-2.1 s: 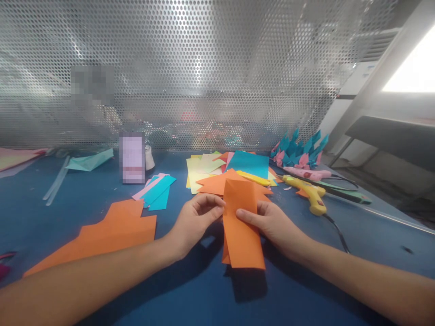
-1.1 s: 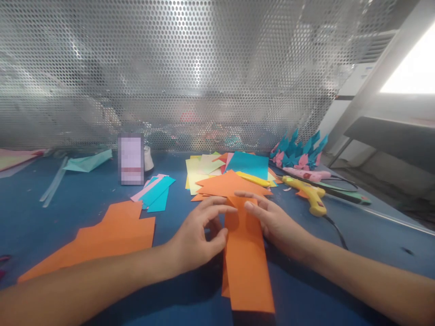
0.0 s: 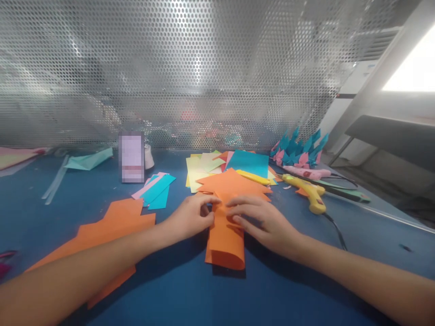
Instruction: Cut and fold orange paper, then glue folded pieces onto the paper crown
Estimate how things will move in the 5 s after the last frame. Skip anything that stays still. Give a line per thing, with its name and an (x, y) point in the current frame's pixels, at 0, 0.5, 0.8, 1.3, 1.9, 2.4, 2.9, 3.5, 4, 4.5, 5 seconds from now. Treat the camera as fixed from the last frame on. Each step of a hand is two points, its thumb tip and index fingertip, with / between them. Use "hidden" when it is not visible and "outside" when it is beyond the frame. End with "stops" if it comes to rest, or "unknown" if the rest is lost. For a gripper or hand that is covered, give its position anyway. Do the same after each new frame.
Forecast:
orange paper sheet: (226, 232) (224, 235) (218, 234) (217, 234) (214, 239) (212, 237) (212, 236) (212, 243) (224, 226) (230, 227) (229, 222)
left hand: (210, 217)/(221, 205) (213, 217)/(223, 223) (204, 217)/(215, 224) (209, 220)/(213, 225) (208, 224)/(230, 226) (218, 232)/(229, 224) (221, 230)/(232, 229) (218, 224)/(222, 214) (218, 203)/(215, 208) (205, 216)/(203, 218) (192, 209)/(188, 213)
right hand: (236, 217)/(228, 216) (231, 227)/(222, 226) (231, 229)/(224, 228) (229, 231)/(226, 233) (227, 261)/(238, 266) (228, 278)/(212, 266) (230, 279)/(212, 266) (235, 271)/(222, 274) (233, 207)/(234, 207) (236, 204)/(241, 209) (237, 201)/(238, 205)

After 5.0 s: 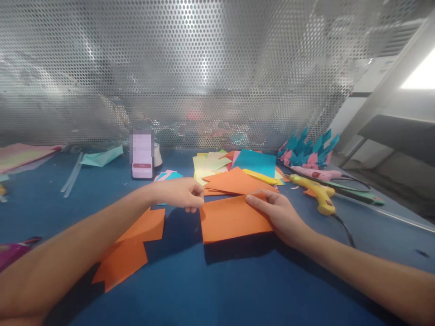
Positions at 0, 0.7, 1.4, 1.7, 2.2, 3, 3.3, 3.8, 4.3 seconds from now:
orange paper sheet: (237, 218) (240, 215) (251, 235) (254, 238) (254, 239) (248, 232) (250, 225) (244, 222) (248, 210)
left hand: (201, 205)/(197, 208) (240, 220)/(233, 200) (234, 204)/(226, 199) (235, 201)/(229, 207) (233, 203)/(224, 213) (235, 207)/(231, 207) (236, 208)/(231, 202) (240, 211)/(237, 216) (239, 213)/(231, 222)
right hand: (245, 198)/(246, 202) (252, 189)/(247, 196) (236, 195)/(242, 203) (235, 197)/(240, 203) (232, 198)/(238, 204) (238, 192)/(244, 199) (245, 185)/(250, 194) (245, 185)/(251, 193) (250, 176)/(256, 185)

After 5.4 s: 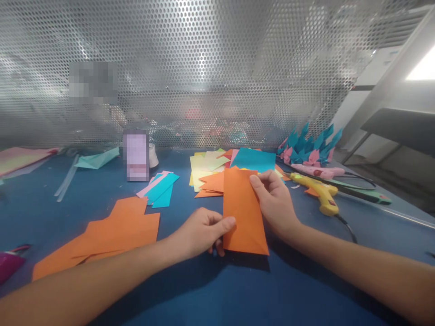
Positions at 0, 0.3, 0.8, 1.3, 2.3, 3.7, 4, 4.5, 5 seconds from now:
orange paper sheet: (243, 212) (248, 204) (249, 212) (235, 221) (230, 215) (218, 206) (217, 204) (219, 212) (221, 203)
left hand: (238, 218)/(224, 240) (237, 233)/(233, 251) (238, 247)/(239, 253) (233, 218)/(224, 234) (205, 184)/(203, 201) (208, 190)/(217, 190) (214, 195)/(221, 189) (213, 194)/(227, 201) (213, 194)/(223, 192)
right hand: (251, 176)/(257, 184) (254, 172)/(259, 181) (252, 175)/(258, 184) (240, 185)/(238, 191) (228, 202)/(222, 210) (231, 203)/(222, 190) (228, 209)/(223, 211) (227, 205)/(236, 217) (230, 202)/(228, 203)

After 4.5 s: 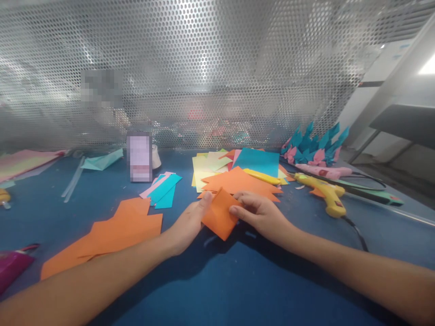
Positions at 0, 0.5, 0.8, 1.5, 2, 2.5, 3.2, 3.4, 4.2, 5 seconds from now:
orange paper sheet: (221, 213) (224, 205) (226, 208) (227, 212) (226, 214) (226, 214) (221, 206) (219, 204) (213, 197) (215, 199)
left hand: (215, 195)/(230, 202) (215, 195)/(225, 193) (219, 202)/(231, 199) (217, 201)/(227, 201) (217, 200)/(225, 204) (218, 200)/(224, 206) (212, 194)/(214, 205) (210, 192)/(212, 203) (200, 191)/(207, 200) (206, 190)/(210, 203)
right hand: (229, 207)/(238, 218) (232, 203)/(231, 204) (228, 210)/(221, 207) (227, 214)/(222, 211) (230, 211)/(231, 222) (233, 204)/(238, 226) (224, 210)/(235, 231) (225, 216)/(228, 233) (227, 210)/(226, 227) (225, 213)/(234, 238)

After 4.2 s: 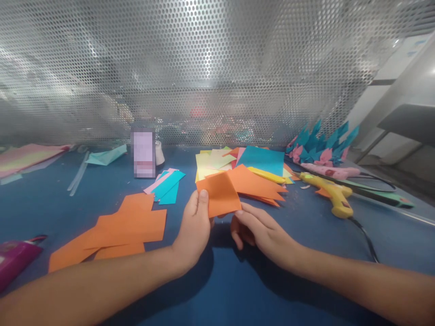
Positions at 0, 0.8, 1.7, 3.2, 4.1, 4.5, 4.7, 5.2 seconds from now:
orange paper sheet: (219, 195) (221, 197) (230, 209) (243, 181) (238, 184) (240, 185) (236, 193) (233, 201)
left hand: (205, 189)/(212, 198) (212, 188)/(215, 201) (223, 196)/(228, 198) (221, 195)/(216, 202) (218, 192)/(221, 191) (219, 191)/(219, 187) (215, 188)/(222, 197) (224, 201)/(220, 189)
right hand: (233, 209)/(232, 226) (231, 211)/(240, 237) (237, 200)/(252, 229) (242, 195)/(245, 201) (240, 200)/(234, 208) (239, 199)/(230, 210) (238, 206)/(228, 205) (246, 191)/(238, 197)

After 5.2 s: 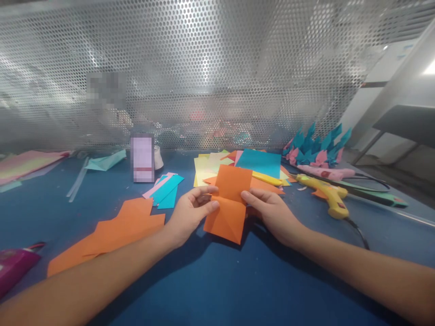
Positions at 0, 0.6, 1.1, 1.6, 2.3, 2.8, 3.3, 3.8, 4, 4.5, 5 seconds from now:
orange paper sheet: (229, 203) (234, 208) (244, 209) (243, 219) (244, 244) (232, 246) (231, 239) (230, 234) stops
left hand: (221, 203)/(217, 192) (227, 214)/(220, 195) (235, 216)/(230, 206) (241, 239)/(238, 196) (247, 292)/(240, 212) (224, 251)/(216, 250) (220, 248)/(233, 245) (217, 248)/(231, 242) (217, 246)/(231, 240) (217, 244)/(231, 237) (218, 246)/(230, 233)
right hand: (241, 193)/(234, 199) (242, 195)/(242, 203) (255, 184)/(239, 195) (246, 197)/(243, 219) (239, 207)/(249, 224) (239, 213)/(239, 215) (242, 199)/(236, 189) (244, 183)/(239, 182) (244, 185)/(244, 179) (242, 189)/(245, 190) (237, 201)/(237, 198)

